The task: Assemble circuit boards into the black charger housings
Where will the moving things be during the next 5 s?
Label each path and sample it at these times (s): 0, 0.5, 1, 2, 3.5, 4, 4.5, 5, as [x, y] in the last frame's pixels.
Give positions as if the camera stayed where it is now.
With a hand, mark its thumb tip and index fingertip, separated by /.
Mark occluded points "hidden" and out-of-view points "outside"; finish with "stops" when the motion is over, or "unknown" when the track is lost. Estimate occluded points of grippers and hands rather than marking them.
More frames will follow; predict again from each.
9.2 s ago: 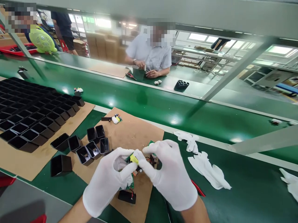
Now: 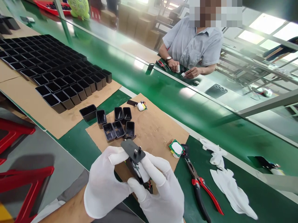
black charger housing: [137, 170] [141, 170] [138, 168] [137, 175] [159, 157] [149, 161] [138, 150] [163, 156]
green circuit board with black plug cover: [142, 170] [144, 169] [142, 168] [142, 174] hidden hidden [150, 129] [178, 138]
left hand: [127, 168]/[133, 154] [132, 167]/[134, 162] unknown
right hand: [135, 171]/[142, 155] [139, 170]/[151, 165] [137, 171]/[147, 163] [140, 195]/[155, 171] [166, 152]/[153, 146] [148, 165]/[145, 145] [153, 155]/[142, 149] [179, 147]/[162, 150]

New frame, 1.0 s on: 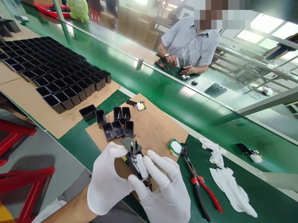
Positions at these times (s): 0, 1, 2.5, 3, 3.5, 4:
black charger housing: [137, 166] [135, 173] [157, 155] [148, 159] [137, 149] [161, 154]
green circuit board with black plug cover: [141, 165] [141, 172] hidden hidden [148, 128] [176, 137]
right hand: [136, 169]/[145, 160] [138, 191]/[152, 167] [164, 149]/[152, 145] [147, 162]/[143, 143] [152, 153]/[141, 148] [177, 145]/[160, 148]

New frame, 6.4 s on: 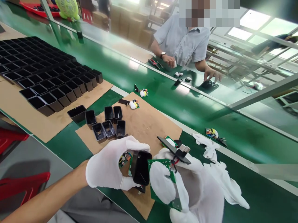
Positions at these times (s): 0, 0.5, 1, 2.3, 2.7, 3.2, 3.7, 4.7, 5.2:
black charger housing: [141, 168] [136, 168] [134, 168] stops
green circuit board with black plug cover: hidden hidden [145, 174] hidden [140, 169] [142, 170] [142, 170] [141, 168] [140, 167]
left hand: [141, 178]/[150, 149] [133, 174]/[149, 150] [132, 174]/[149, 151] [131, 175]/[148, 150] [131, 177]/[148, 149] [132, 176]/[148, 149] [132, 177]/[148, 149] [134, 181]/[147, 149] [134, 183]/[145, 155]

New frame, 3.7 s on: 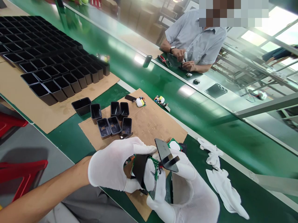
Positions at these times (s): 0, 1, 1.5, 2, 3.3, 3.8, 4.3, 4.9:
left hand: [137, 180]/[157, 153] [139, 185]/[157, 154] [139, 187]/[154, 159] [139, 182]/[154, 157] [136, 175]/[156, 150] [135, 173]/[158, 151] [136, 175]/[160, 151] [135, 176]/[159, 155]
right hand: [148, 188]/[163, 165] [146, 183]/[159, 158] [143, 180]/[156, 160] [136, 180]/[152, 152] [152, 197]/[173, 170] [148, 192]/[167, 165] [143, 188]/[164, 168] [141, 188]/[156, 163]

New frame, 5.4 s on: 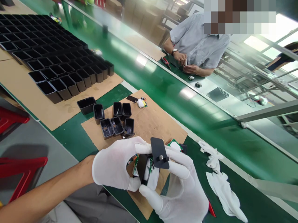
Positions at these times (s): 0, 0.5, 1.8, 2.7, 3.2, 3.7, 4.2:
black charger housing: [143, 170] [146, 171] [146, 169] [85, 131] [88, 130] [90, 128] [135, 146]
green circuit board with black plug cover: [151, 173] [150, 175] [154, 175] [148, 123] stops
green circuit board with black plug cover: [142, 103] [142, 103] [142, 103] [142, 103] [144, 102] [152, 95] [172, 156]
left hand: [141, 180]/[162, 160] [150, 184]/[164, 160] [141, 176]/[168, 151] [93, 134]/[86, 112] unknown
right hand: [141, 180]/[159, 161] [133, 175]/[153, 153] [156, 158]/[153, 157] [152, 116]/[153, 119] [151, 108]/[146, 101] [150, 85]/[148, 89] [191, 164]/[172, 132]

